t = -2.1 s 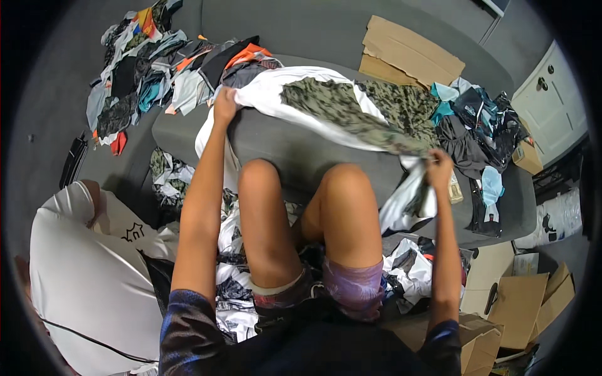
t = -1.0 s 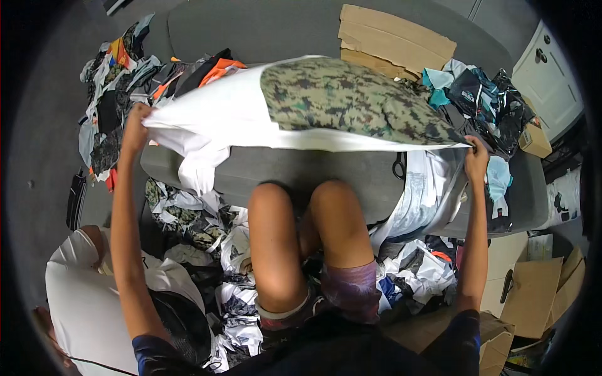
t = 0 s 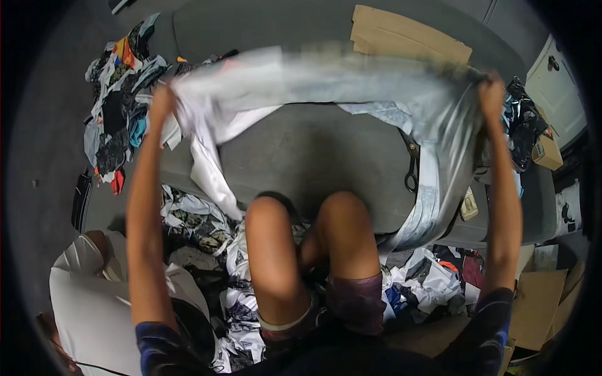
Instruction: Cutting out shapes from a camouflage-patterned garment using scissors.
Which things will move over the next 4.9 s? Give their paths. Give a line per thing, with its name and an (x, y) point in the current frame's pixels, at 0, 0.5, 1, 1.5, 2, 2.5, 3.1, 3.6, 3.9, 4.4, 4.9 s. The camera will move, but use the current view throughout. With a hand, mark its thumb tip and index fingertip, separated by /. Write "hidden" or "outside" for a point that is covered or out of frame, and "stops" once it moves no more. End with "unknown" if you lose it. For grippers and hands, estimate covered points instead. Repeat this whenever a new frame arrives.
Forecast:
white fabric with camouflage print: (320, 80) (290, 66) (307, 161) (313, 166) (309, 153) (309, 154) (309, 144) (321, 126) (332, 129) (342, 132) (338, 132)
left hand: (169, 97)/(173, 83) (107, 99)/(113, 87) (174, 153)/(181, 147) (207, 83)/(206, 84) (263, 122)/(249, 105) (235, 80)/(245, 75) (263, 110)/(254, 105) (272, 142)/(273, 121) (247, 174)/(248, 152) (234, 184)/(234, 165) unknown
right hand: (487, 83)/(486, 76) (489, 110)/(482, 93) (445, 147)/(441, 141) (404, 67)/(408, 69) (372, 95)/(377, 77) (370, 93)/(379, 84) (381, 95)/(392, 100) (390, 160)/(390, 141) (436, 180)/(435, 174) (443, 170)/(443, 171) (426, 174)/(431, 173)

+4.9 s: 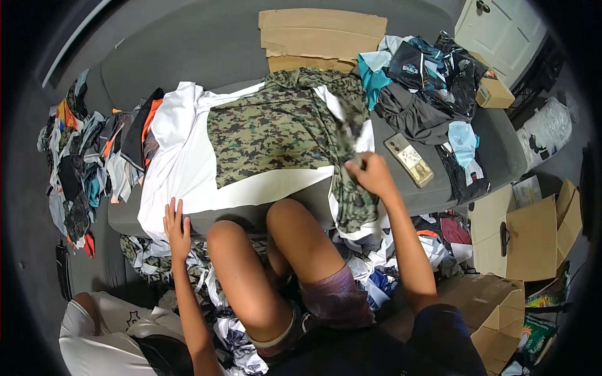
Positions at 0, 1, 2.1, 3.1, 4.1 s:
white fabric with camouflage print: (268, 141) (241, 155) (277, 162) (312, 176) (270, 173)
large black-handled scissors: hidden (386, 204) (469, 239) hidden (425, 234)
right hand: (366, 154)/(371, 152) (390, 175)/(392, 175) (489, 230)/(488, 246) (454, 246)/(462, 243) (481, 211)/(488, 216)

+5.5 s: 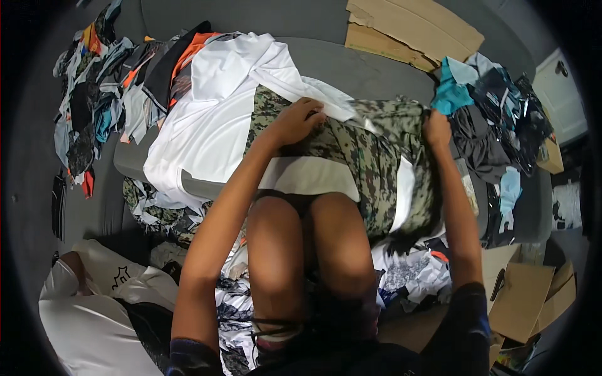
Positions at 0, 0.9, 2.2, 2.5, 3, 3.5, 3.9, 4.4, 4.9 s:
white fabric with camouflage print: (301, 136) (299, 134) (308, 130) (313, 125) (313, 126) (302, 124) stops
left hand: (323, 114)/(324, 104) (272, 165)/(275, 135) (256, 144)/(263, 134) (289, 86)/(291, 86) (289, 49)/(288, 46) (247, 140)/(241, 111) (253, 154)/(246, 121) (269, 185)/(258, 142) (270, 190)/(256, 142)
right hand: (428, 119)/(433, 122) (420, 98)/(427, 99) (395, 190)/(397, 182) (413, 153)/(411, 150) (348, 61)/(350, 54) (408, 126)/(412, 110) (417, 125)/(422, 109) (382, 194)/(397, 167) (376, 200)/(390, 169)

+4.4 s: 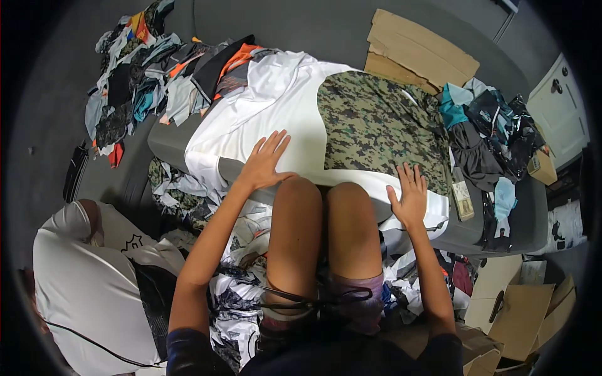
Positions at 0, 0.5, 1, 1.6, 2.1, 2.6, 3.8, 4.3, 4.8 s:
left hand: (294, 174)/(290, 137) (294, 179)/(288, 137) (290, 168)/(283, 136) (285, 141)/(283, 126) (283, 128)/(282, 126) (274, 122)/(273, 121) (280, 139)/(283, 131) (279, 140)/(284, 130) (281, 138)/(283, 122)

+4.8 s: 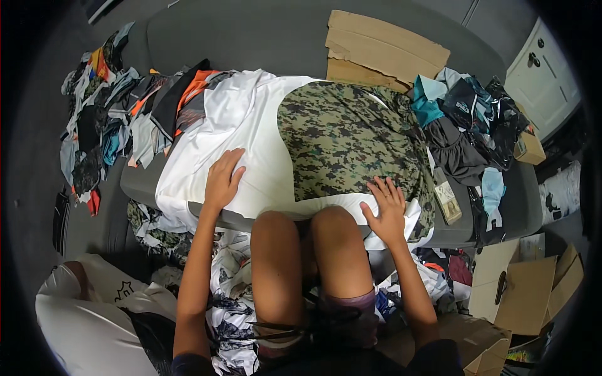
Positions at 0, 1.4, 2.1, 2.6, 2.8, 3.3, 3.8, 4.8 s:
left hand: (245, 170)/(244, 152) (271, 174)/(259, 152) (277, 185)/(267, 145) (286, 157)/(285, 129) (294, 107)/(294, 106) (301, 90)/(299, 80) (261, 183)/(250, 147) (265, 204)/(253, 165)

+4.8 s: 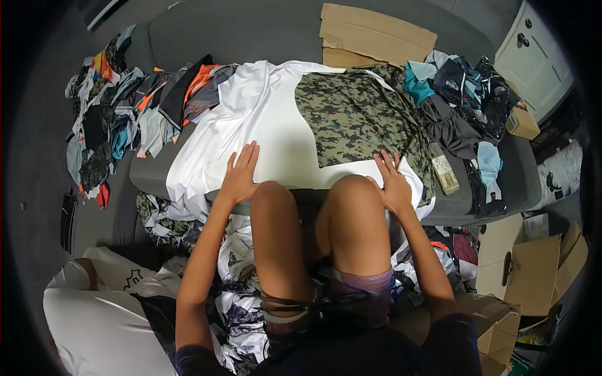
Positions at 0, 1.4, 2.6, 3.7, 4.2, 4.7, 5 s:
large black-handled scissors: (313, 305) (305, 166) (309, 190) (297, 169) (300, 172) stops
smartphone in a pale case: (443, 170) (443, 170) (443, 170) (443, 170) (455, 161) stops
left hand: (270, 182)/(258, 147) (296, 169)/(310, 168) (310, 172)/(316, 178) (293, 166)/(298, 165) (297, 171)/(304, 165) (302, 170)/(309, 162) (302, 171)/(308, 162)
right hand: (376, 177)/(378, 159) (308, 175)/(309, 196) (296, 250)/(297, 243) (431, 186)/(432, 176) (465, 174)/(462, 171) (461, 166)/(468, 156) (471, 166)/(474, 157)

